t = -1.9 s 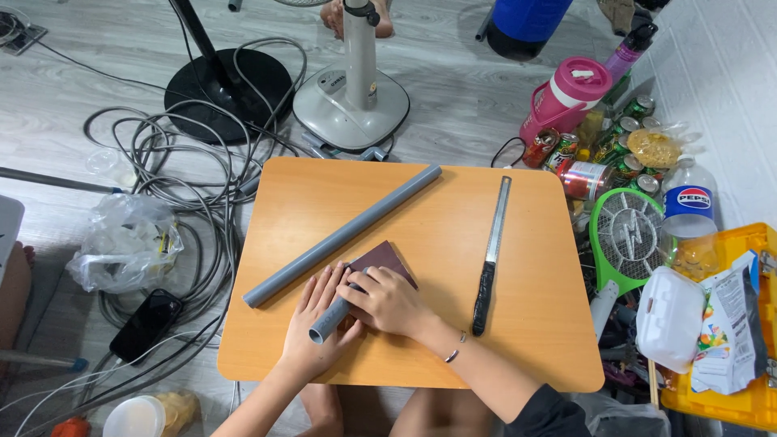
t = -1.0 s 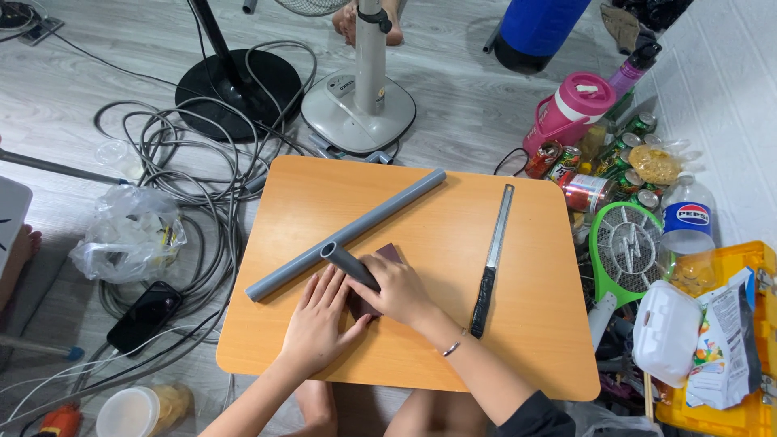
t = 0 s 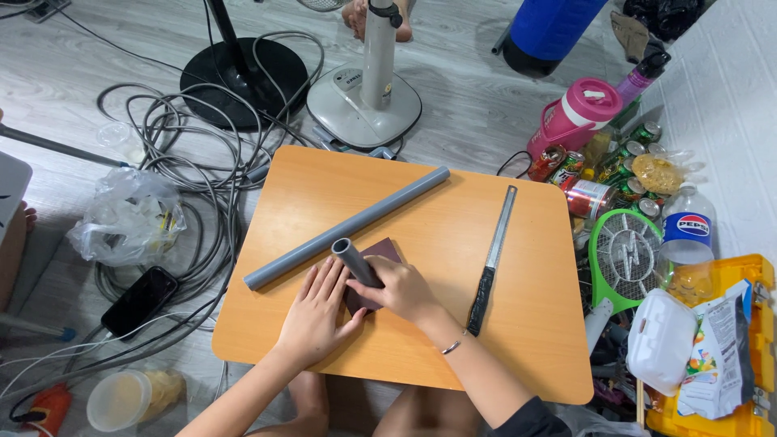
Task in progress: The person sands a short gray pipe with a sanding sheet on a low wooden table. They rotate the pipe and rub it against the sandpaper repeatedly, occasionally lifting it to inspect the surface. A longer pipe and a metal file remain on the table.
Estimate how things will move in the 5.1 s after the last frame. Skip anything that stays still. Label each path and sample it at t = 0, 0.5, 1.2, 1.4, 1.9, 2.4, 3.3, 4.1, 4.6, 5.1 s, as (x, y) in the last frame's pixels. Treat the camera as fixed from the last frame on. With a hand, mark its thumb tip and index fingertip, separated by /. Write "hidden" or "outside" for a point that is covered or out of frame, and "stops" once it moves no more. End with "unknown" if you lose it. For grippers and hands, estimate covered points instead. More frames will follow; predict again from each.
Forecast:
short gray pipe: (358, 265) (359, 266) (380, 248) (389, 245) (390, 245) (389, 246) (390, 246) (372, 263) (359, 273) (357, 269)
right hand: (352, 286)/(360, 266) (353, 278)/(360, 263) (371, 253)/(370, 254) (382, 241)/(377, 251) (384, 242)/(378, 252) (382, 242)/(377, 252) (380, 245)/(376, 254) (357, 274)/(368, 264) (345, 291)/(363, 286) (348, 284)/(355, 276)

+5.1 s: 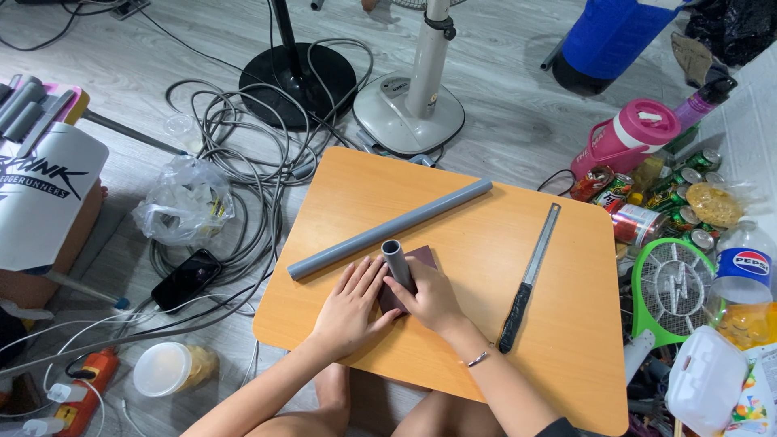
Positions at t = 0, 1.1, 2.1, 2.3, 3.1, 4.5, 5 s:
short gray pipe: (398, 266) (393, 278) (390, 285) stops
right hand: (389, 280)/(395, 273) (381, 290)/(385, 278) (377, 299)/(396, 293) (388, 289)/(388, 270) (382, 296)/(377, 280) (388, 291)/(387, 271) (384, 290)/(380, 275)

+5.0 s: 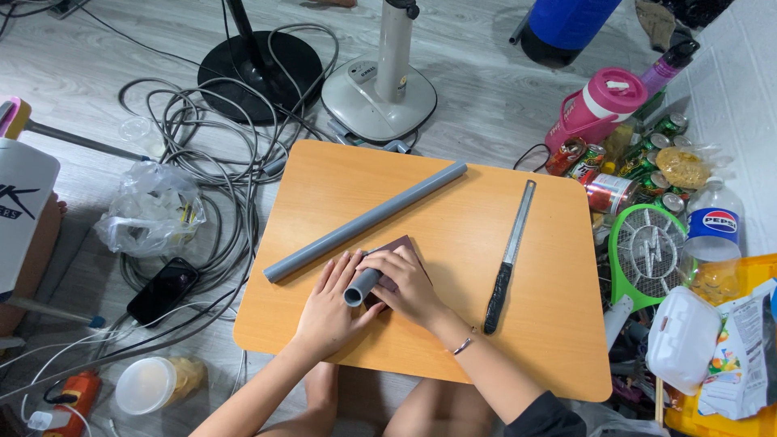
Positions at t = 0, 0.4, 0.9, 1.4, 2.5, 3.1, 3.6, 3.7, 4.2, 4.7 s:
short gray pipe: (367, 282) (374, 277) (367, 282) (370, 283) (360, 298) (388, 264) (375, 276) (383, 270) (370, 279) (376, 269)
right hand: (364, 284)/(359, 269) (362, 290)/(364, 276) (369, 283)/(363, 271) (369, 281)/(365, 273) (365, 293)/(356, 286) (373, 275)/(380, 263) (375, 281)/(370, 266) (369, 284)/(371, 268) (376, 278)/(368, 261) (365, 289)/(374, 280)

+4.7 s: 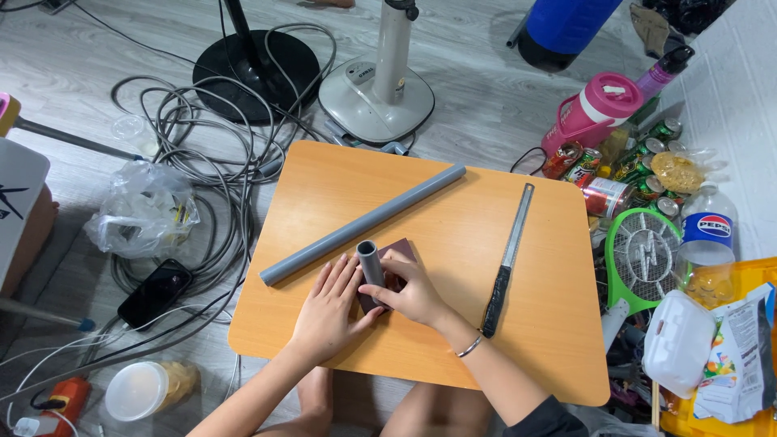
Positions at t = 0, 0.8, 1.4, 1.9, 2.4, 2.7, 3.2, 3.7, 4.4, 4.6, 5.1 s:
short gray pipe: (373, 269) (377, 274) (371, 281) (375, 269) (396, 254) (410, 242) (387, 263) (387, 270) (377, 273) (375, 270) (379, 281)
right hand: (362, 289)/(370, 280) (366, 282)/(366, 261) (363, 296)/(365, 273) (366, 281)/(376, 270) (383, 257)/(396, 242) (393, 247)/(412, 237) (374, 271)/(380, 256) (370, 277)/(371, 261) (368, 283)/(369, 266) stops

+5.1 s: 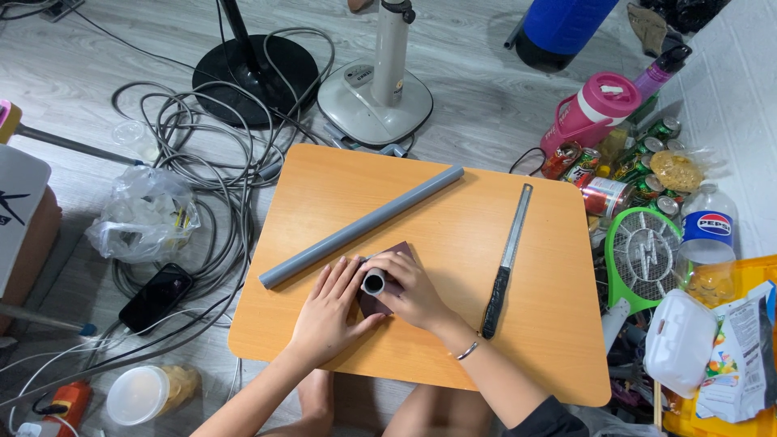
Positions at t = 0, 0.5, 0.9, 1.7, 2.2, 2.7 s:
short gray pipe: (378, 283) (374, 271) (374, 273) (377, 270) stops

